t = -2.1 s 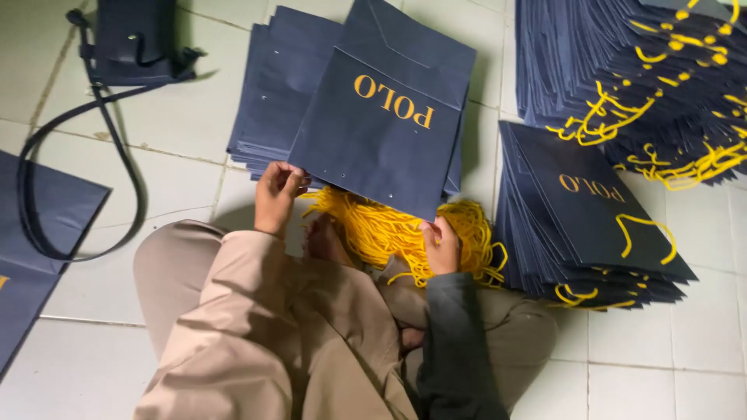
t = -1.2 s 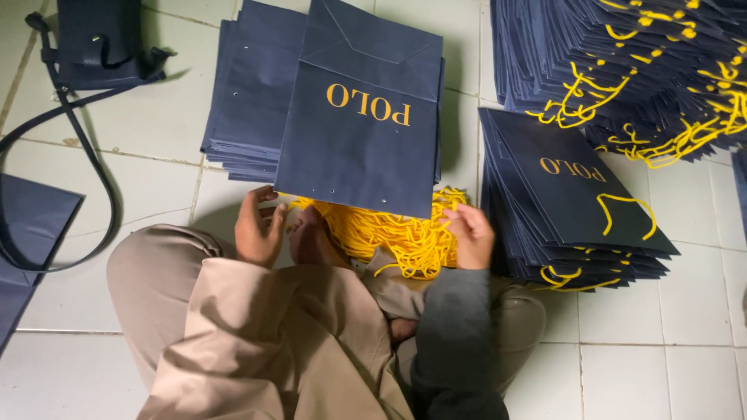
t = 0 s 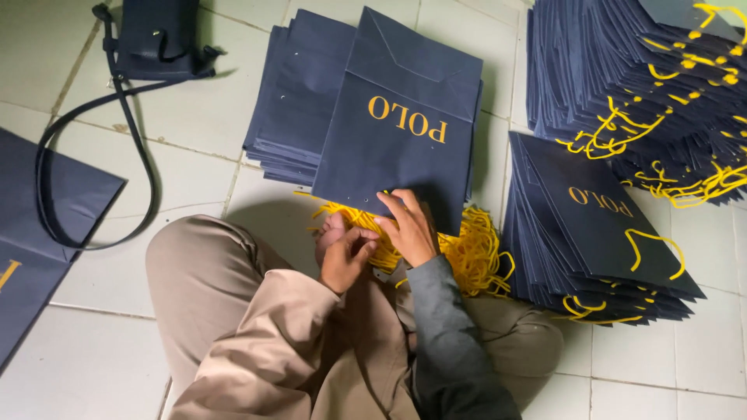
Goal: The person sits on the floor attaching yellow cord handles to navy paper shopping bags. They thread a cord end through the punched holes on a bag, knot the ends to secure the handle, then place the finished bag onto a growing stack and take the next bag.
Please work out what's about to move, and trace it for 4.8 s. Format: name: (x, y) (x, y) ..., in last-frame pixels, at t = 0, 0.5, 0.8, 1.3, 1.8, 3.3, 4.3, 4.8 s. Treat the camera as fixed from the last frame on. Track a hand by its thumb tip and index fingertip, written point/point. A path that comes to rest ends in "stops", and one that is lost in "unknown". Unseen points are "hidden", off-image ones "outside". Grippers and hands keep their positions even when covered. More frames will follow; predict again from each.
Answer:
navy POLO paper bag: (400, 121) (393, 139) (391, 139) (389, 140) (391, 139) (395, 138) (403, 135) (385, 138)
yellow handle cord: (389, 198) (382, 219) (373, 221) hidden hidden (369, 206) (402, 215) (387, 180)
left hand: (377, 246)/(380, 238) (358, 229)/(358, 217) (349, 227)/(351, 219) (352, 225)/(357, 219) (353, 226)/(358, 222) (346, 214)/(346, 216) (379, 229)/(381, 229) (340, 220)/(341, 221)
right hand: (377, 219)/(377, 196) (379, 231)/(372, 218) (376, 224)/(371, 215) (364, 216)/(356, 212) (357, 209)/(357, 212) (366, 228)/(371, 203) (440, 250)/(439, 241) (413, 216)/(408, 201)

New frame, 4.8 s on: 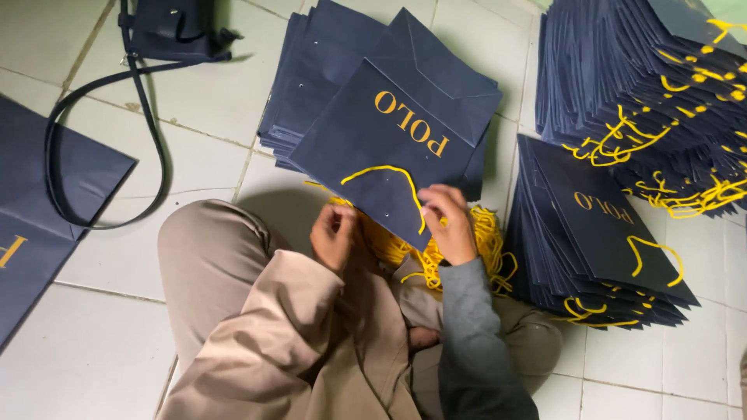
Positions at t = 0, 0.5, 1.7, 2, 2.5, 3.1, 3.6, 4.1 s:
yellow handle cord: (400, 173) (391, 176) (376, 172) (373, 169) (372, 167) (370, 157) (385, 159) (387, 160)
left hand: (349, 211)/(350, 212) (372, 218)/(365, 213) (386, 222)/(380, 192) (384, 218)/(380, 196) (374, 212)/(375, 211) (375, 204)/(374, 198) (389, 210)/(385, 200) (398, 213)/(387, 193)
right hand: (424, 210)/(420, 195) (410, 224)/(405, 222) (398, 211)/(395, 207) (394, 209)/(393, 207) (401, 209)/(395, 208) (386, 223)/(388, 196) (405, 217)/(409, 207) (407, 214)/(411, 204)

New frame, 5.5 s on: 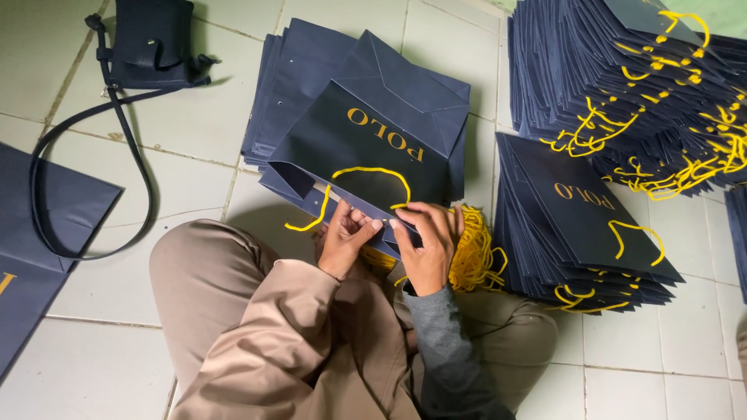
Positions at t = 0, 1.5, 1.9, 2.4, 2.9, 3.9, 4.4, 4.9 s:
yellow handle cord: (371, 170) (378, 173) (376, 173) (376, 174) (377, 175) (373, 176) (369, 199) (372, 216)
left hand: (377, 225)/(364, 195) (385, 229)/(371, 211) (381, 229)/(367, 213) (385, 229)/(373, 212) (383, 229)/(371, 209) (380, 225)/(365, 208) (373, 224)/(365, 213) (365, 220)/(371, 211)
right hand: (391, 219)/(395, 212) (393, 227)/(394, 230) (388, 233)/(391, 234) (386, 226)/(393, 231) (385, 227)/(393, 232) (378, 237)/(384, 238) (372, 319)/(374, 309) (366, 327)/(365, 322)

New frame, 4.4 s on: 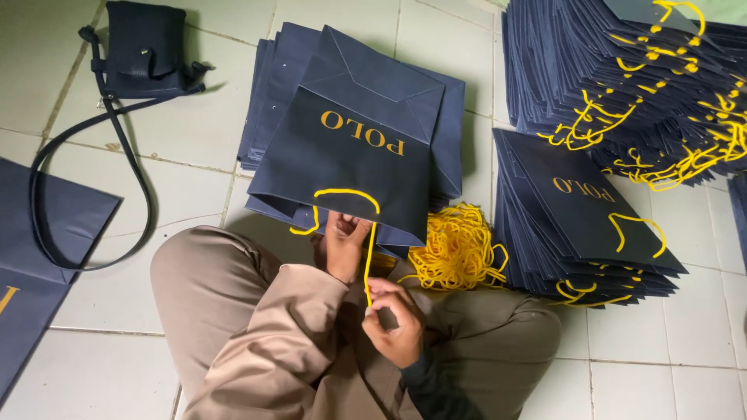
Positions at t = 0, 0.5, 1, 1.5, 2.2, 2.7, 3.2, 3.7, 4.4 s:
navy POLO paper bag: (354, 140) (364, 137) (377, 132) stops
yellow handle cord: (364, 196) (368, 213) (358, 207) (350, 200) stops
left hand: (369, 221)/(361, 210) (361, 217)/(368, 208) (373, 260)/(375, 249) (356, 246)/(349, 243) (350, 232)/(354, 229) (360, 234)/(357, 230) (347, 227)/(347, 227) (349, 228)/(351, 228) (361, 238)/(356, 230)
right hand: (370, 315)/(372, 305) (364, 323)/(363, 318) (390, 280)/(387, 272) (355, 241)/(352, 243) (356, 235)/(358, 223) (362, 232)/(363, 226) (361, 236)/(361, 227) (372, 230)/(360, 222) (379, 229)/(372, 220)

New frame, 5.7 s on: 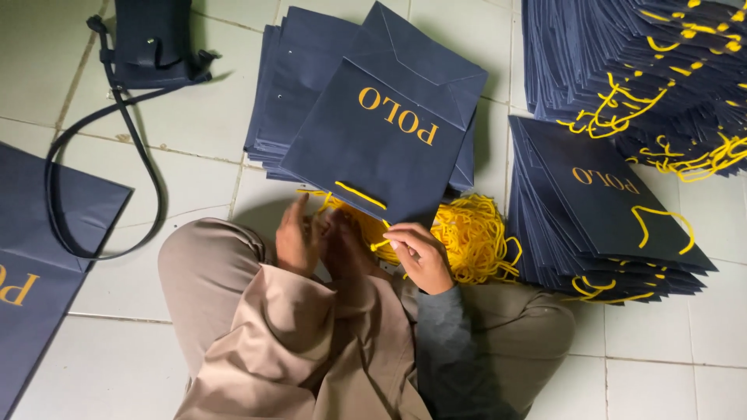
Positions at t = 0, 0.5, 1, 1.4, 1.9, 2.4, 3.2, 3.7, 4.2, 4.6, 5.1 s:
yellow handle cord: (361, 196) (358, 195) (357, 196) (342, 186) (326, 198) (330, 203) (333, 202) (334, 202) (349, 200) (381, 195) (366, 189)
left hand: (317, 219)/(306, 197) (330, 212)/(337, 209) (329, 210)/(329, 206) (321, 208)/(320, 203) (319, 207)/(320, 203) (322, 206)/(321, 206) (318, 203)/(321, 204) (334, 208)/(324, 195) (332, 214)/(329, 212) (338, 214)/(335, 214) (363, 224)/(355, 210)
right hand: (393, 241)/(382, 238) (343, 236)/(347, 219) (348, 232)/(347, 225) (317, 201)/(316, 199) (324, 202)/(322, 198) (331, 203)/(327, 200) (342, 203)/(337, 198) (344, 202)/(331, 197) (349, 201)/(340, 197) (346, 206)/(342, 208) (377, 190)/(375, 173)

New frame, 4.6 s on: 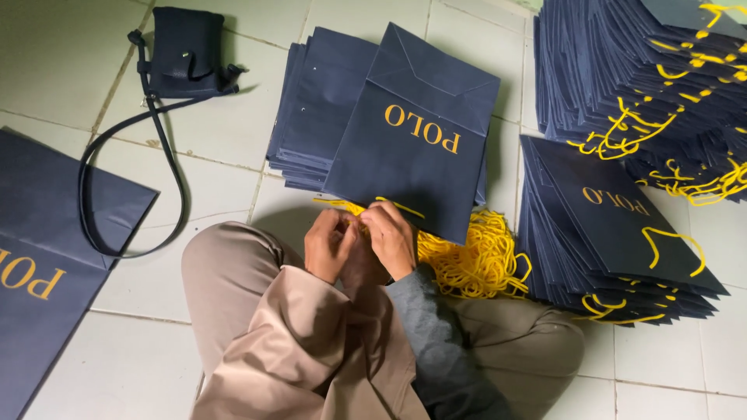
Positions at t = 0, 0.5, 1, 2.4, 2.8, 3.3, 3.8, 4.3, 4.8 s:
navy POLO paper bag: (416, 133) (416, 133) (400, 145) (393, 141) (401, 147) (457, 119) (418, 122) stops
yellow handle cord: (397, 207) (383, 201) (387, 200) (401, 178) (401, 178) hidden hidden hidden hidden
yellow handle cord: hidden hidden hidden hidden hidden hidden hidden (455, 257) (456, 285)
left hand: (355, 223)/(353, 223) (379, 234)/(370, 221) (362, 219)/(347, 199) (378, 261)/(372, 232) (382, 266)/(385, 249) (354, 217)/(346, 190) (335, 213)/(323, 192) (374, 229)/(379, 226) (385, 217)/(388, 221)
right hand: (364, 216)/(360, 218) (394, 201)/(392, 185) (412, 217)/(407, 214) (301, 211)/(293, 153) (335, 198)/(312, 158) (483, 222)/(528, 210) (469, 240)/(468, 236) (444, 250)/(446, 245) (498, 325)/(509, 324)

